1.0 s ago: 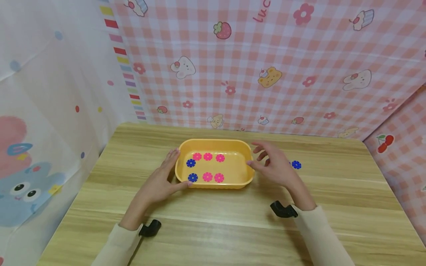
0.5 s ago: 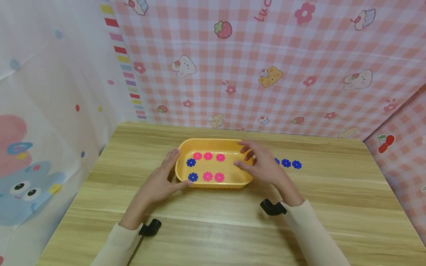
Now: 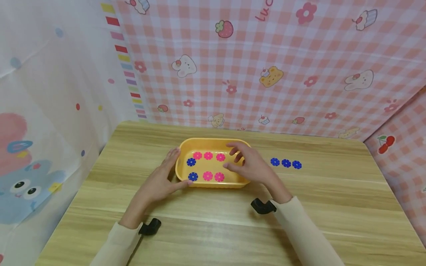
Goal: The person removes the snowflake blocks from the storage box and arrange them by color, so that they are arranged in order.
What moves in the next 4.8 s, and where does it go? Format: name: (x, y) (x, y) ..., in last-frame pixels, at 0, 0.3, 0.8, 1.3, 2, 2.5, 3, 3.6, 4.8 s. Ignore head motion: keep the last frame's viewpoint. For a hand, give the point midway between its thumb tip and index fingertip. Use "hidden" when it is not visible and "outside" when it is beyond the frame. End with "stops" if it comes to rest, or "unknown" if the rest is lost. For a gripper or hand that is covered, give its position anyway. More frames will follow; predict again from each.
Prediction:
blue snowflake block: (193, 177) (193, 177) (193, 177) (193, 177) (193, 177) (194, 176) (196, 173) (198, 169) (222, 162)
right hand: (223, 155) (217, 156) (206, 162) (198, 166) (193, 173) (195, 173) (198, 169) (202, 167) (225, 160)

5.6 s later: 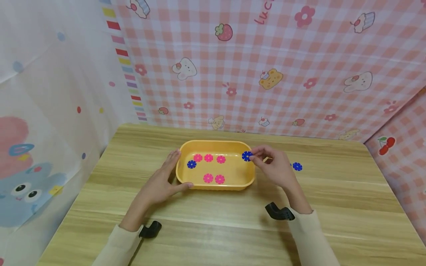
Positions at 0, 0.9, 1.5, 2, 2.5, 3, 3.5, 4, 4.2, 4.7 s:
blue snowflake block: (247, 156) (276, 154) (293, 157) (304, 162) (309, 166) stops
right hand: (248, 155) (274, 154) (291, 156) (303, 160) (307, 165) (308, 166) (305, 160) (294, 153) (289, 151) (273, 147)

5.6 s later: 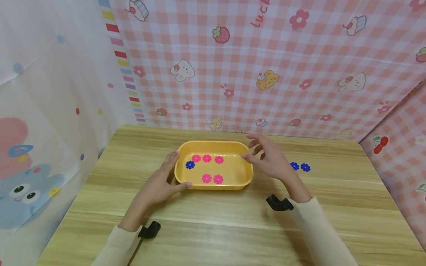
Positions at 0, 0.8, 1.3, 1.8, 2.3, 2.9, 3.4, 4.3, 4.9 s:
blue snowflake block: (190, 165) (190, 165) (190, 165) (190, 165) (190, 165) (190, 165) (191, 166) (194, 166) (202, 166)
right hand: (241, 146) (219, 149) (208, 151) (200, 152) (193, 156) (190, 163) (191, 165) (197, 163) (205, 164)

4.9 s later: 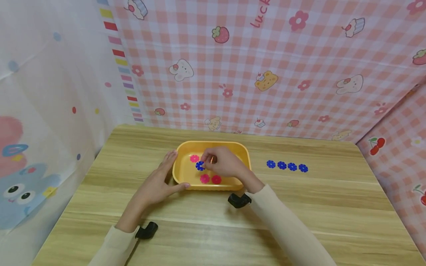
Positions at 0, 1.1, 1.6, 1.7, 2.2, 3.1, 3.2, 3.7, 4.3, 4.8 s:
blue snowflake block: (200, 166) (231, 158) (245, 156) (248, 155) (266, 152) (295, 153) (299, 153) (309, 159) (315, 167) (315, 169)
right hand: (203, 164) (232, 157) (246, 154) (249, 154) (265, 151) (294, 152) (298, 152) (307, 157) (313, 165) (312, 166)

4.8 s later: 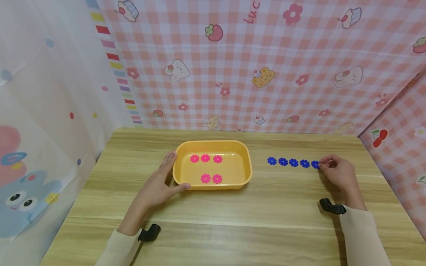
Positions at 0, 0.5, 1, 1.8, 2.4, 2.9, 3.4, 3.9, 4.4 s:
right hand: (314, 162) (310, 155) (297, 150) (272, 149) (249, 154) (227, 161) (217, 168) (215, 175) (217, 176)

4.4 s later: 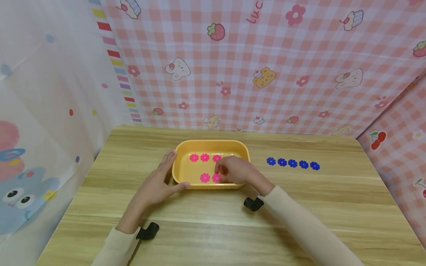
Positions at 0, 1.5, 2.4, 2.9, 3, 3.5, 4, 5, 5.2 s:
pink snowflake block: (217, 178) (226, 159) (258, 159) (268, 167) (270, 169) (274, 172) (273, 173) (273, 173) hidden
right hand: (216, 176) (227, 157) (257, 157) (268, 165) (269, 167) (273, 170) (273, 165) (253, 154) (245, 153)

